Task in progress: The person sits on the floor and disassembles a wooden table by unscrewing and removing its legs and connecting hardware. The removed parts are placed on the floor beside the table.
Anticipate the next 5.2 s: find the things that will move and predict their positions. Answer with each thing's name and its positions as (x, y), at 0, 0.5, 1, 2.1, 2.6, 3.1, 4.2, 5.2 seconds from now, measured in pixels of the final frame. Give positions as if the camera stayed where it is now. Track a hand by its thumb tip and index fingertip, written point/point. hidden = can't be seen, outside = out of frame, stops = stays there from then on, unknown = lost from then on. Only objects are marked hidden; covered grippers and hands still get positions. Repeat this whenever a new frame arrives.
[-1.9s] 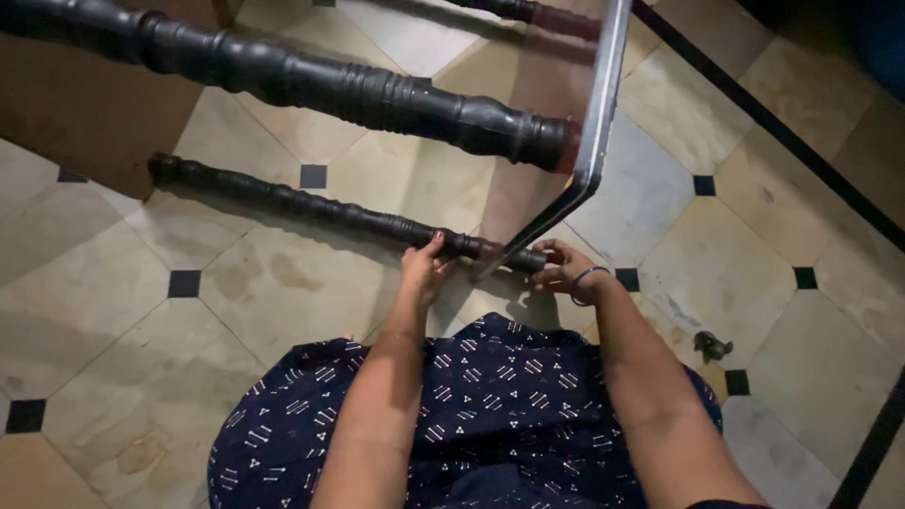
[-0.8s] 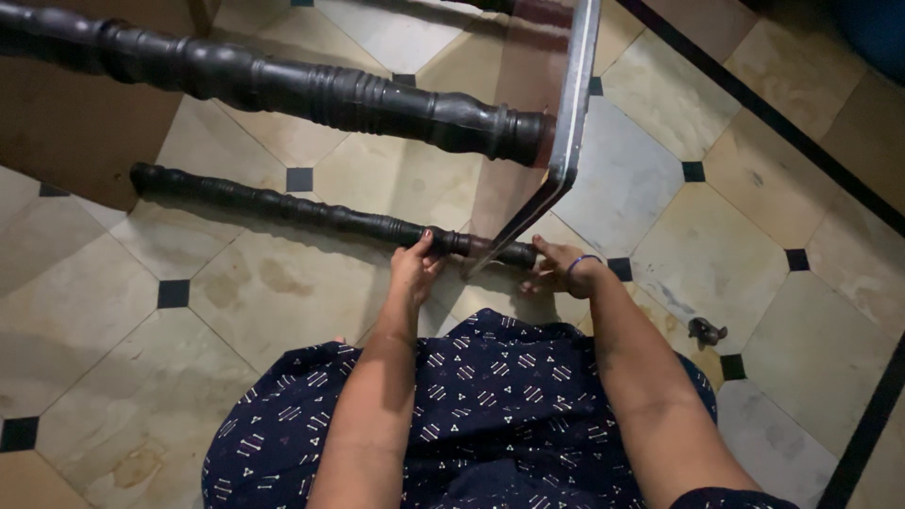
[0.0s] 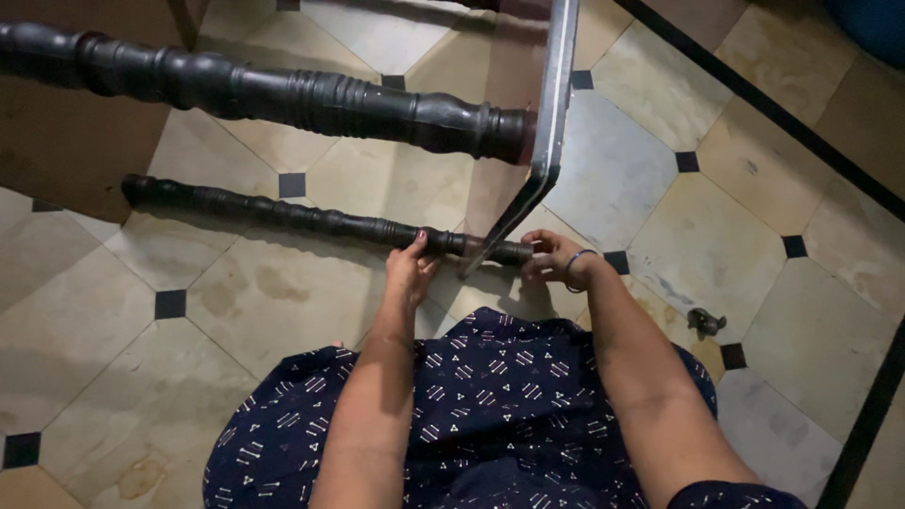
long black turned table leg: (300, 218) (304, 219) (303, 220) (305, 219) (304, 218) (304, 221) (308, 217) (284, 235)
short black table foot with bolt: (511, 253) (511, 253) (513, 251) (513, 250) (511, 246) (510, 249) (516, 249) (576, 254)
left hand: (421, 235)/(416, 238) (421, 236)/(419, 239) (420, 235)/(416, 238) (420, 235)/(417, 237) (420, 233)/(417, 236) (421, 234)/(419, 236) (424, 233)/(423, 234) (399, 238)/(410, 242)
right hand: (529, 267)/(522, 243) (527, 240)/(523, 265) (527, 261)/(520, 239) (531, 261)/(528, 235) (533, 242)/(526, 239) (532, 255)/(529, 234) (534, 236)/(528, 240) (607, 269)/(606, 257)

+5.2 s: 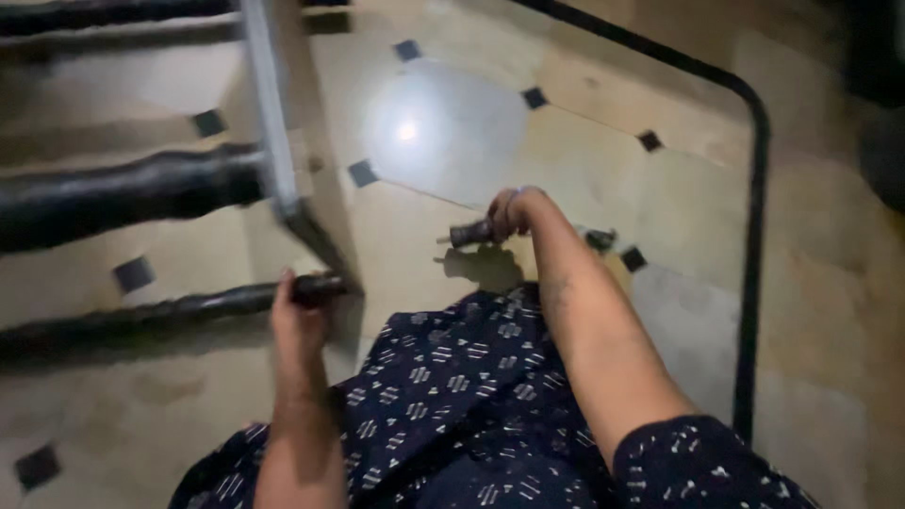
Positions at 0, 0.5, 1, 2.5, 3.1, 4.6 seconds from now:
long black turned table leg: (149, 320) (179, 323) (163, 432) (382, 299) (391, 287) (347, 311)
short black table foot with bolt: (474, 232) (629, 250) (621, 256) (633, 275) stops
short black leg end segment: hidden hidden hidden (531, 191) (565, 202) (487, 221)
left hand: (287, 277)/(301, 277) (252, 296)/(257, 298) (213, 399)/(217, 396) (377, 306)/(380, 264) (398, 293)/(406, 259) (387, 294)/(377, 281)
right hand: (501, 238)/(498, 226) (626, 265)/(638, 272) (611, 269)/(639, 264) (496, 197)/(500, 189) (531, 206)/(546, 190) (534, 251)/(502, 179)

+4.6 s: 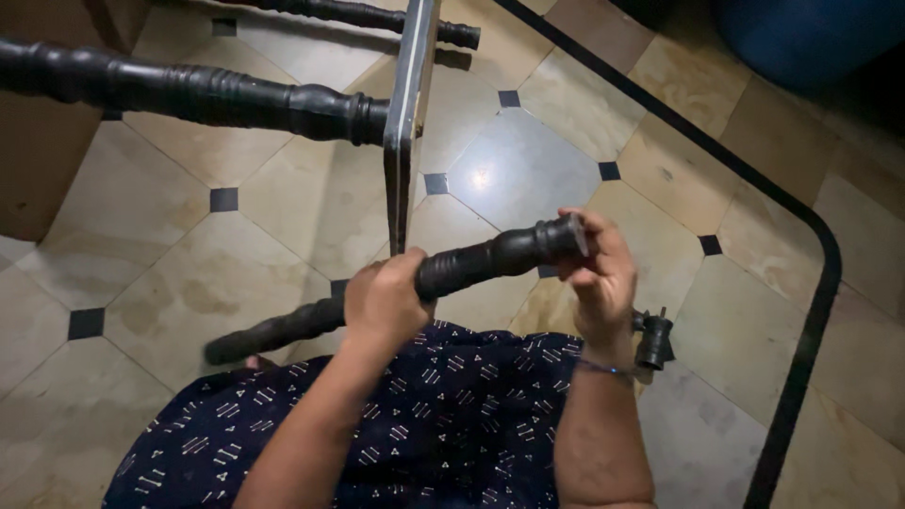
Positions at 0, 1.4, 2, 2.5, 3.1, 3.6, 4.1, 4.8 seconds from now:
long black turned table leg: (393, 287) (336, 293) (344, 294) (343, 296) (309, 312) (299, 311) (306, 318) (247, 355)
short black leg end segment: (544, 242) (523, 266) (521, 262) (524, 262) (552, 224) (549, 251) (547, 253) (572, 255)
left hand: (429, 285)/(425, 270) (398, 288)/(406, 272) (396, 287)/(402, 269) (393, 289)/(400, 270) (397, 283)/(396, 268) (394, 286)/(398, 268) (403, 291)/(403, 271) (359, 329)/(361, 311)
right hand: (583, 278)/(567, 209) (537, 259)/(541, 241) (537, 281)/(539, 250) (540, 282)/(543, 255) (582, 217)/(593, 213) (543, 274)/(560, 260) (525, 279)/(576, 247) (523, 266)/(578, 235)

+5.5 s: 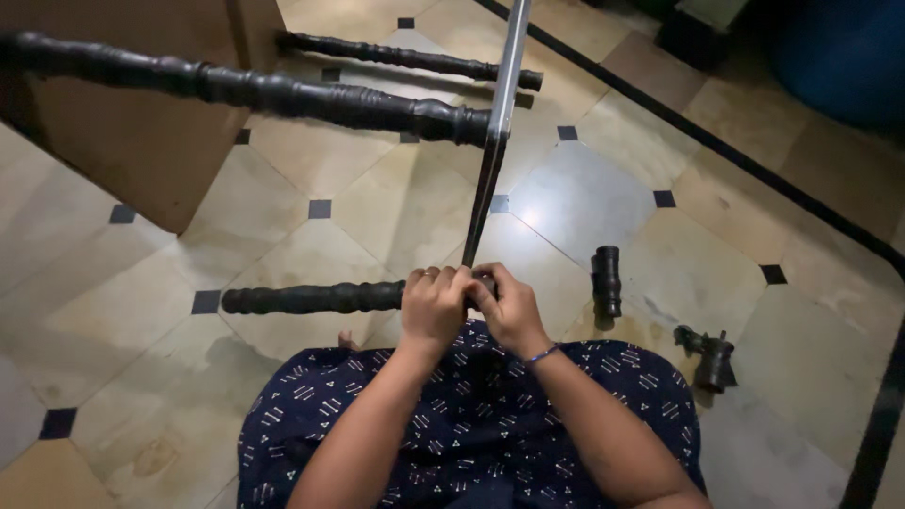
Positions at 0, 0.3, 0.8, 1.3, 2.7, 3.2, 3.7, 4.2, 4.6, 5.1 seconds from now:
long black turned table leg: (368, 297) (418, 291) (418, 276) (416, 274) (432, 269) (405, 263) (396, 262) stops
left hand: (466, 279)/(464, 275) (455, 281)/(449, 242) (437, 274)/(435, 267) (438, 278)/(434, 268) (445, 270)/(442, 256) (420, 260)/(424, 252) stops
right hand: (468, 281)/(474, 273) (519, 248)/(515, 250) (540, 246)/(543, 248) (545, 257)/(550, 257) (549, 251)/(544, 218) (525, 274)/(530, 245) (522, 270)/(531, 238) (524, 274)/(531, 233) (534, 249)/(531, 251) (529, 263)/(530, 249)

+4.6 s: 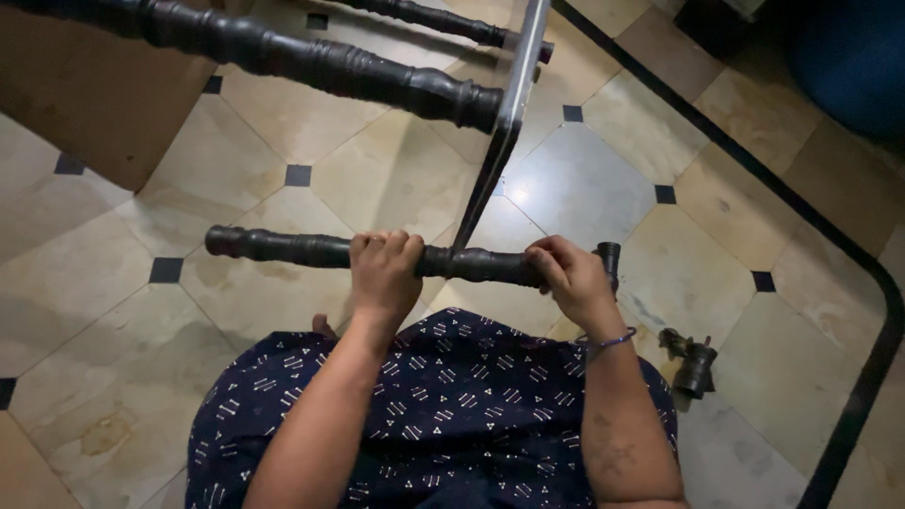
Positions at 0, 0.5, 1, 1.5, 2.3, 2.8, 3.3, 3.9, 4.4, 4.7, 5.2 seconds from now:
right hand: (536, 251)/(532, 253) (529, 266)/(531, 250) (522, 274)/(530, 243) (524, 273)/(532, 239) (531, 270)/(532, 244) (528, 273)/(535, 246) (530, 283)/(536, 246) (525, 278)/(533, 243) (528, 280)/(538, 230) (531, 274)/(537, 234) (526, 272)/(532, 236)

